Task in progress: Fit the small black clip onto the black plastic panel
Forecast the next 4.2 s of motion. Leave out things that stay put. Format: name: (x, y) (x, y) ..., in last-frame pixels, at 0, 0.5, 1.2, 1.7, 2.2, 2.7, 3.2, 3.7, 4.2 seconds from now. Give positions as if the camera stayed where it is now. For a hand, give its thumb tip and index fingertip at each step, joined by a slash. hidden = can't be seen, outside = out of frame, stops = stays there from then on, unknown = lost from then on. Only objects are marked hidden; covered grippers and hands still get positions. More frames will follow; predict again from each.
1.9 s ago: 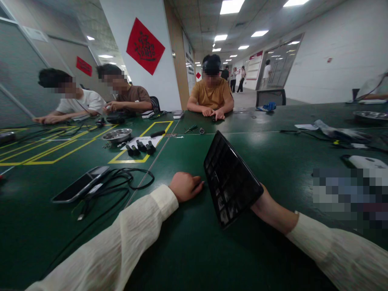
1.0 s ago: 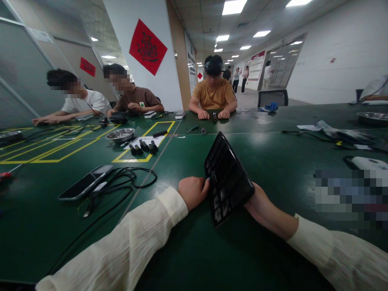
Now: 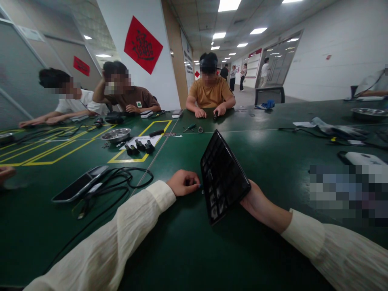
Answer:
black plastic panel: (223, 175) (224, 176) (226, 176) (225, 175) (225, 176) (216, 176) (215, 176) (220, 177) (218, 177)
small black clip: hidden (202, 193) (201, 165) (194, 163) (204, 168) (206, 170) (207, 169) (209, 171) hidden
left hand: (200, 186)/(198, 188) (202, 195)/(203, 192) (199, 166)/(198, 168) (192, 161)/(193, 161) (202, 169)/(195, 161) (206, 171)/(198, 164) (206, 171)/(196, 169) (208, 174)/(198, 174) (206, 176)/(202, 170)

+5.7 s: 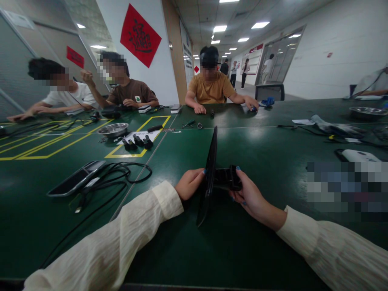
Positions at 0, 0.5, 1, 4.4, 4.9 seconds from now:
black plastic panel: (210, 175) (218, 177) (217, 176) (208, 176) (208, 175)
right hand: (235, 168)/(229, 186) (233, 168)/(227, 177) (233, 169)/(228, 177) (232, 169)/(225, 178) (233, 169)/(225, 180)

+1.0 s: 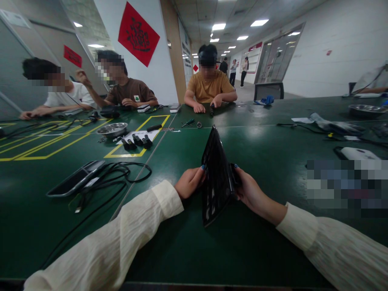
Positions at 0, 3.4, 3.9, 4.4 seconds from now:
black plastic panel: (216, 175) (208, 175) stops

